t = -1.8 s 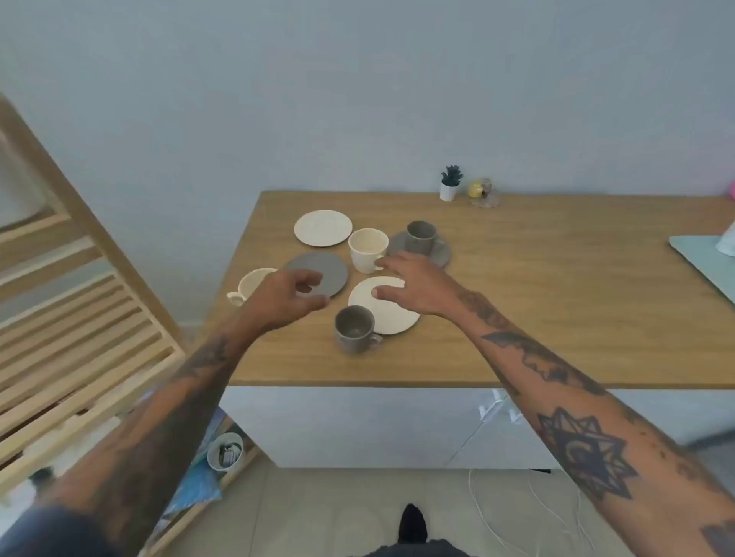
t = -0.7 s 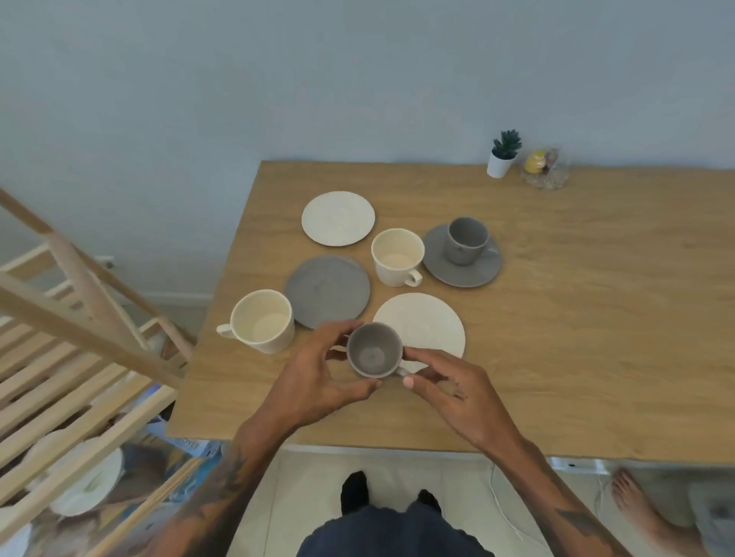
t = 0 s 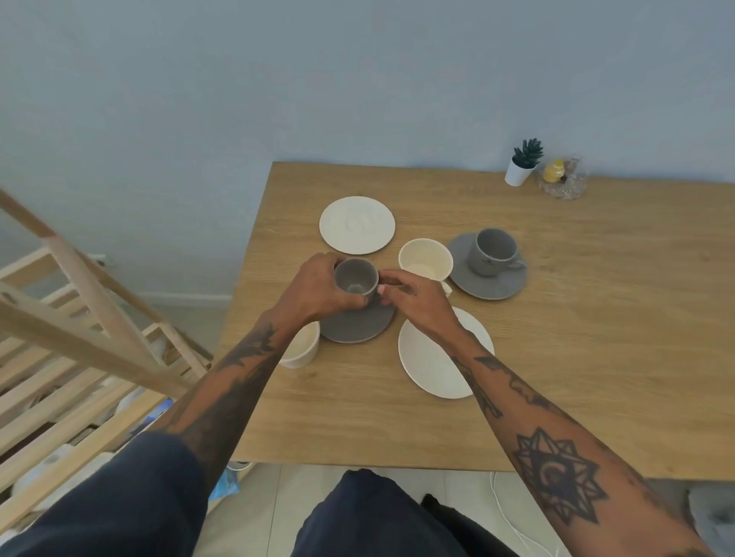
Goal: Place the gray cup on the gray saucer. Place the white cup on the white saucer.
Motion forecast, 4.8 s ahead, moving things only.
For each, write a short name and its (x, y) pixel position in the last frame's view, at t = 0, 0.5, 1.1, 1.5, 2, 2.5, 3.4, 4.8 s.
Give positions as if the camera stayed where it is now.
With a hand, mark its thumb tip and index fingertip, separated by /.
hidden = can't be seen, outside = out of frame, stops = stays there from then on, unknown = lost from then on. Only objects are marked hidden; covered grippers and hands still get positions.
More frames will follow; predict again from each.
cream white cup: (301, 346) (301, 346) (301, 346) (301, 346) (290, 335) (286, 291) (361, 207) (359, 210)
left hand: (368, 300)/(350, 267) (364, 309)/(339, 273) (434, 228)/(413, 196) (323, 272)/(295, 242) (301, 370)/(270, 300) (299, 328)/(275, 261) (364, 230)/(348, 187) (418, 287)/(424, 247)
right hand: (384, 288)/(377, 272) (378, 294)/(373, 277) (495, 236)/(494, 223) (417, 257)/(412, 241) (315, 344)/(310, 304) (314, 307)/(312, 261) (377, 226)/(377, 203) (446, 279)/(446, 246)

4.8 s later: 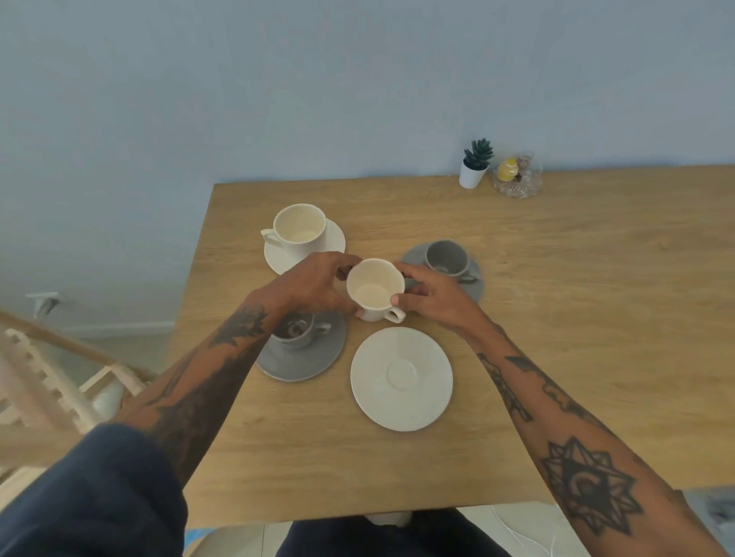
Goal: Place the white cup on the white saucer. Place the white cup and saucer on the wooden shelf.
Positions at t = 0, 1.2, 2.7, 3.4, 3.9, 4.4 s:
cream white cup: (376, 288) (402, 363) (403, 362) (392, 388) outside outside
white saucer: (402, 378) (402, 378) (404, 386) (395, 406) outside outside
left hand: (364, 315)/(370, 269) (398, 397)/(386, 332) (376, 367)/(366, 372) (356, 403)/(354, 388) outside outside
right hand: (394, 302)/(394, 265) (425, 374)/(417, 325) (435, 362)/(439, 359) (431, 373)/(428, 356) (222, 543)/(232, 491) outside

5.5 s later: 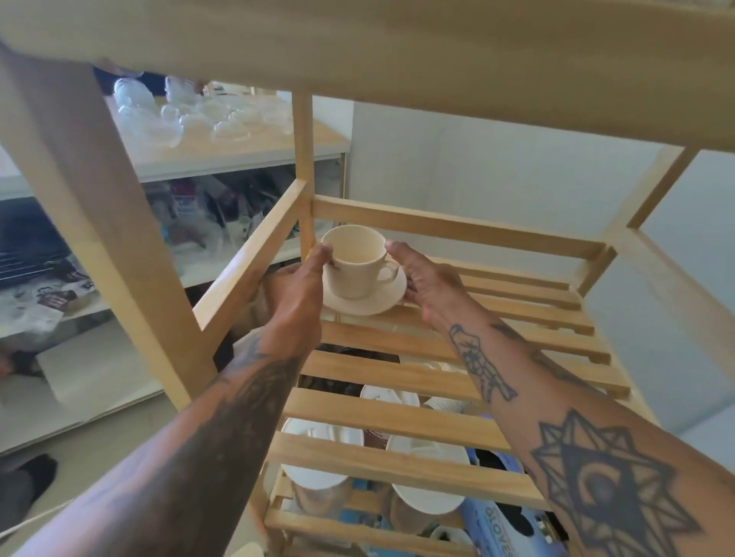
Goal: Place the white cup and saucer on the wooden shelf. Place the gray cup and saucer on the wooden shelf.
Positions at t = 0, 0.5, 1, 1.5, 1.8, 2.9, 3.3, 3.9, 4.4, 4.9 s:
gray cup: outside outside outside outside outside outside outside (359, 341) (343, 317) (340, 312)
gray saucer: outside outside outside outside outside outside outside (356, 377) (345, 348) (343, 349)
left hand: (330, 237)/(317, 254) (337, 238)/(320, 255) (367, 276)/(351, 279) outside outside outside outside (335, 326)/(312, 347) (319, 295)/(279, 310) (308, 293)/(277, 309)
right hand: (382, 245)/(392, 266) (380, 242)/(393, 263) (458, 259)/(452, 272) unknown

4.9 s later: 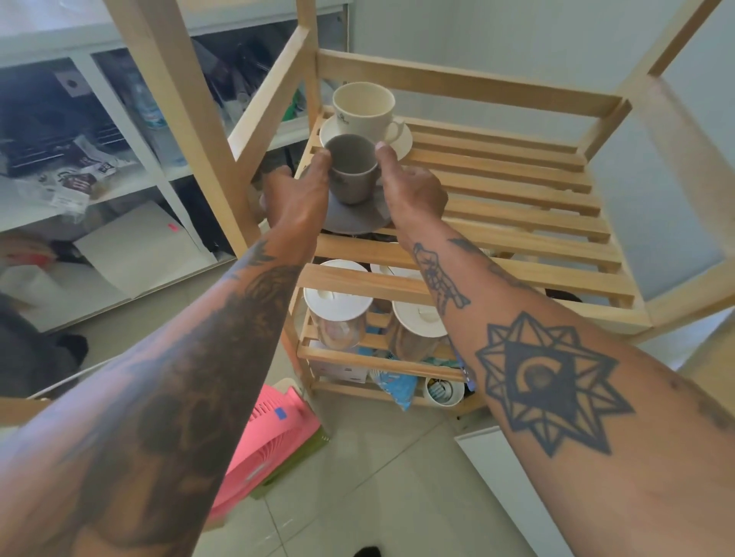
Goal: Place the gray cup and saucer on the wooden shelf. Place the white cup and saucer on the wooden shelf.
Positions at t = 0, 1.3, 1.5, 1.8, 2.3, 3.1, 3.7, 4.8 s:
cream white cup: outside outside outside outside outside outside (722, 285) (526, 153)
white saucer: outside outside outside outside outside outside (680, 329) (521, 179)
left hand: (321, 144)/(293, 168) outside outside outside outside outside outside/(649, 290) (520, 133)/(493, 158)
right hand: (380, 134)/(383, 175) outside outside outside outside outside outside (565, 128)/(550, 168)

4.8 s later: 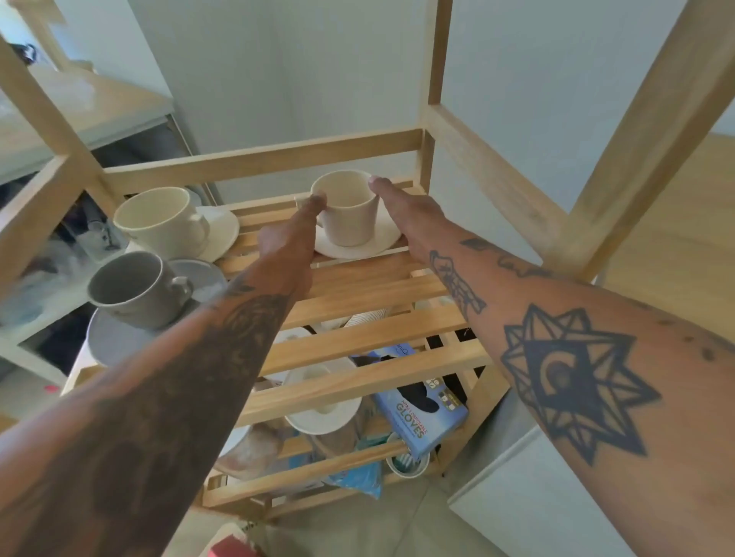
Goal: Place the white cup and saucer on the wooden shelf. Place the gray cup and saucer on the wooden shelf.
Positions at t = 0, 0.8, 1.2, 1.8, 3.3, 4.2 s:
gray cup: outside outside outside outside hidden (387, 293)
gray saucer: outside outside outside outside outside (392, 338)
left hand: (325, 191)/(312, 222) (478, 246)/(459, 279) unknown
right hand: (365, 174)/(383, 210) (701, 275)/(596, 289) unknown

